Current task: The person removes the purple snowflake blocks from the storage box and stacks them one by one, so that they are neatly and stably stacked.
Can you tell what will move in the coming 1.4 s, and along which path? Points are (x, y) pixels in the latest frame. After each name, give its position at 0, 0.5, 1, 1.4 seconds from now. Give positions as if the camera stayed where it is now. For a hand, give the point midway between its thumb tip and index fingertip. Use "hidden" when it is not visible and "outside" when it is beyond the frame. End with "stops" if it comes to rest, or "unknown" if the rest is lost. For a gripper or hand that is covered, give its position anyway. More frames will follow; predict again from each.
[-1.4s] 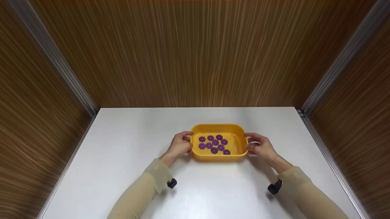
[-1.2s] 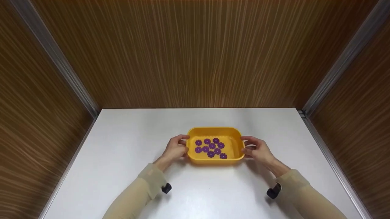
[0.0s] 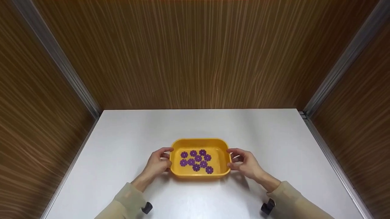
right hand: (231, 157) (230, 157) (230, 154) (223, 153)

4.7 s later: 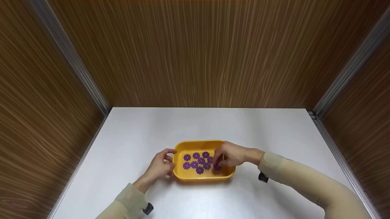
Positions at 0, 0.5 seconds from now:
purple snowflake block: (218, 166) (226, 159)
right hand: (219, 163) (228, 156)

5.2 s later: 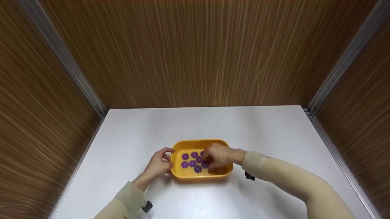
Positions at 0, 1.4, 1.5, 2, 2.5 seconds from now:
purple snowflake block: (205, 165) (206, 163) (206, 162) (210, 158) (218, 154)
right hand: (208, 164) (207, 162) (208, 162) (213, 157) (221, 153)

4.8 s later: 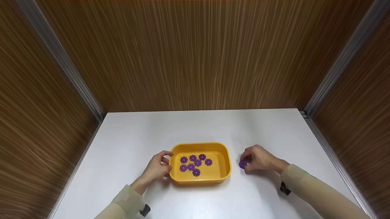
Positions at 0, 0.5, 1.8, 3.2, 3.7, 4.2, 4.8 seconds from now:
right hand: (246, 164) (246, 165) (236, 153) (211, 163) stops

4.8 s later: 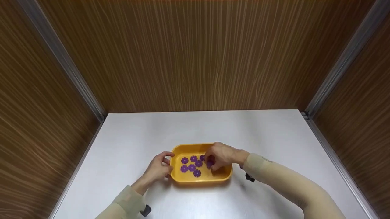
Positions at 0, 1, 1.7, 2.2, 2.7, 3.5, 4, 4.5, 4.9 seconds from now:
purple snowflake block: (210, 162) (220, 157) (229, 156) (234, 156) (238, 159) (244, 163) stops
right hand: (211, 165) (221, 158) (230, 158) (235, 157) (239, 159) (246, 164) stops

